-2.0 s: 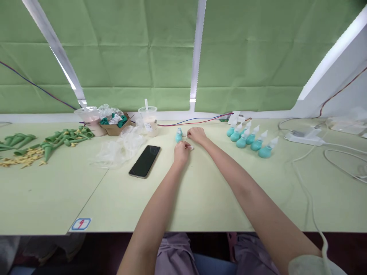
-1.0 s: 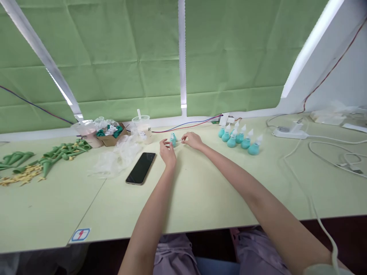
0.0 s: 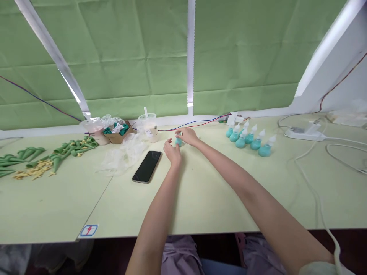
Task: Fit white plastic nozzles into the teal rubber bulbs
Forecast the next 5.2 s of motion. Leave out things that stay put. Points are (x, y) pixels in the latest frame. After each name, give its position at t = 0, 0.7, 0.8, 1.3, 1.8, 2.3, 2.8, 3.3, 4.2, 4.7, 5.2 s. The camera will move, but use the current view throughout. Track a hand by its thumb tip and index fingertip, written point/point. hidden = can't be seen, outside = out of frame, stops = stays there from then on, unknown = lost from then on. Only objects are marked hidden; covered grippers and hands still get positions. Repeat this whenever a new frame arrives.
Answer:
teal rubber bulb: (178, 142) (195, 147) (196, 144) (179, 137) (181, 138) stops
white plastic nozzle: (178, 134) (199, 143) (201, 141) (209, 142) (209, 141) (208, 142) (201, 146) (200, 148) (194, 148) (189, 147) (188, 147)
left hand: (176, 144)/(172, 139) (197, 147)/(197, 148) (198, 145)/(198, 149) (182, 135)/(179, 133) (182, 135)/(179, 134) (182, 138)/(177, 134) (203, 147)/(202, 144) (201, 147)/(199, 145) (193, 145)/(193, 145) (187, 146)/(189, 143) (187, 145)/(188, 142)
right hand: (176, 136)/(175, 135) (198, 145)/(196, 144) (202, 142)/(199, 140) (208, 144)/(209, 140) (209, 144)/(207, 139) (207, 145)/(208, 141) (201, 148)/(203, 143) (204, 147)/(202, 149) (215, 133)/(213, 137) (202, 143)/(202, 141) (194, 142)/(193, 142)

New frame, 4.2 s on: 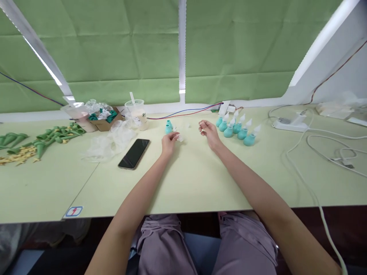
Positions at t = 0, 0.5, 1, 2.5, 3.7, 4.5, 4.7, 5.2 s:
white plastic nozzle: (180, 137) (176, 136) (175, 136) (175, 139) (191, 128) stops
left hand: (179, 134)/(180, 134) (174, 135)/(176, 132) (174, 134)/(176, 131) (174, 134)/(169, 127) (168, 131)/(165, 127) (170, 133)/(168, 129) (170, 133)/(168, 129) (173, 134)/(172, 129)
right hand: (201, 122)/(200, 126) (191, 133)/(190, 131) (182, 131)/(181, 131) (177, 139)/(174, 135) (190, 130)/(190, 127) (192, 131)/(190, 128) (199, 125)/(195, 120) (231, 124)/(229, 121)

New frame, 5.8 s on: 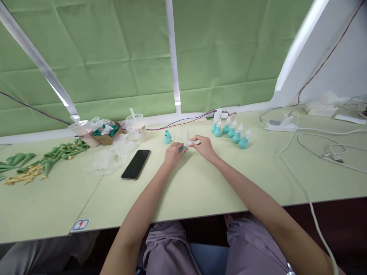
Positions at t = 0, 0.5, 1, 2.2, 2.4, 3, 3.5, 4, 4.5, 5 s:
teal rubber bulb: (182, 148) (166, 145) stops
white plastic nozzle: (189, 144) (201, 140) (195, 143) (187, 147) (187, 146) (188, 146) (178, 139) (170, 138) (170, 139) (171, 144)
left hand: (186, 148)/(184, 148) (166, 140)/(164, 139) (169, 141)/(163, 136) (188, 147)/(188, 146) (188, 147)/(188, 146) (189, 147)/(188, 146) (177, 141)/(179, 138) (165, 138)/(166, 138) (166, 139)/(167, 139) (169, 141)/(170, 141)
right hand: (189, 143)/(191, 142) (199, 139)/(199, 137) (193, 143)/(195, 142) (189, 144)/(188, 145) (189, 144)/(189, 145) (189, 144)/(190, 145) (193, 139)/(193, 139) (177, 139)/(174, 139) (178, 139)/(176, 139) (177, 134)/(172, 130)

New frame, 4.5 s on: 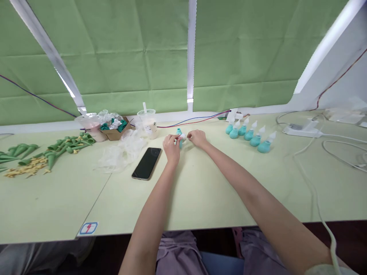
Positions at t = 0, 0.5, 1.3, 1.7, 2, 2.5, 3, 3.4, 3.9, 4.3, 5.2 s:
teal rubber bulb: (180, 144) (180, 144) (180, 144) (177, 143) (181, 142) (197, 148) (198, 150) (193, 146) (181, 139) (182, 140) (193, 145)
left hand: (180, 137)/(181, 137) (183, 139)/(183, 139) (178, 137)/(172, 133) (179, 142)/(175, 139) (183, 142)/(182, 139) (198, 149)/(199, 146) (199, 151)/(199, 148) (194, 148)/(194, 145) (182, 139)/(179, 137) (185, 141)/(183, 138) (194, 148)/(193, 147)
right hand: (190, 138)/(188, 138) (192, 132)/(186, 127) (188, 137)/(187, 136) (185, 140)/(185, 139) (190, 135)/(185, 129) (205, 144)/(203, 145) (204, 146)/(205, 148) (219, 126)/(219, 129) (194, 138)/(191, 139) (192, 138)/(191, 138) (198, 146)/(197, 141)

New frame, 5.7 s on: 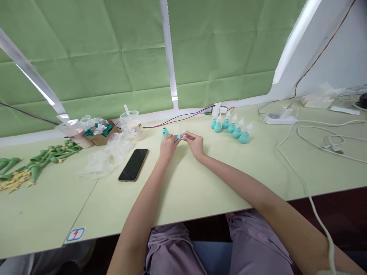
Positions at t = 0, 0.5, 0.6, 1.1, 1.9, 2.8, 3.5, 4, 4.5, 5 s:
teal rubber bulb: (177, 139) (164, 140) (161, 139) (163, 140) (165, 143) stops
teal rubber bulb: (218, 128) (218, 128) (218, 128) (218, 128) (218, 128) (217, 128) (182, 146) (150, 136) (154, 134) (157, 134)
white plastic nozzle: (220, 119) (220, 119) (220, 119) (220, 119) (220, 119) hidden (188, 143) (198, 137) (192, 140) (191, 141)
left hand: (179, 140)/(178, 139) (168, 139)/(167, 139) (163, 137)/(161, 136) (163, 139)/(162, 137) (166, 140)/(162, 138) (168, 139)/(164, 132) (188, 144)/(186, 145) (155, 130)/(151, 130) (154, 126)/(153, 130) (151, 124)/(147, 123)
right hand: (182, 137)/(182, 135) (202, 124)/(201, 125) (196, 129)/(194, 127) (189, 136)/(186, 132) (187, 136)/(186, 135) (220, 121)/(216, 119) (189, 141)/(187, 141) (198, 136)/(198, 135) (193, 140)/(193, 138) (192, 141)/(194, 140)

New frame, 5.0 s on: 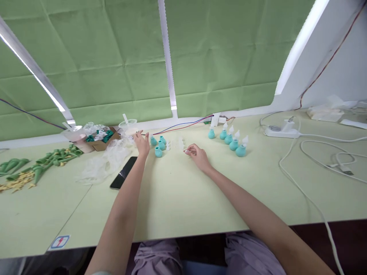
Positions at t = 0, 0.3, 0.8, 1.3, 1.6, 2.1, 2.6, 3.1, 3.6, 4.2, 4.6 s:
white plastic nozzle: (186, 151) (183, 151) (180, 154) (181, 155) (181, 155) (182, 154) (184, 155) (165, 148) stops
left hand: (148, 133)/(144, 131) (184, 154)/(184, 148) (179, 157)/(181, 150) (180, 157)/(182, 153) (181, 157)/(183, 154) (181, 157)/(183, 154) (181, 158)/(183, 155) (163, 148)/(165, 148) (157, 147)/(161, 146) stops
right hand: (186, 152)/(188, 151) (184, 152)/(187, 151) (182, 155)/(181, 154) (182, 155)/(182, 155) (182, 155)/(184, 155) (183, 153)/(184, 154) (184, 156)/(184, 155) (181, 146)/(181, 147) (171, 147)/(172, 148) (172, 149)/(172, 149) (171, 141)/(170, 142)

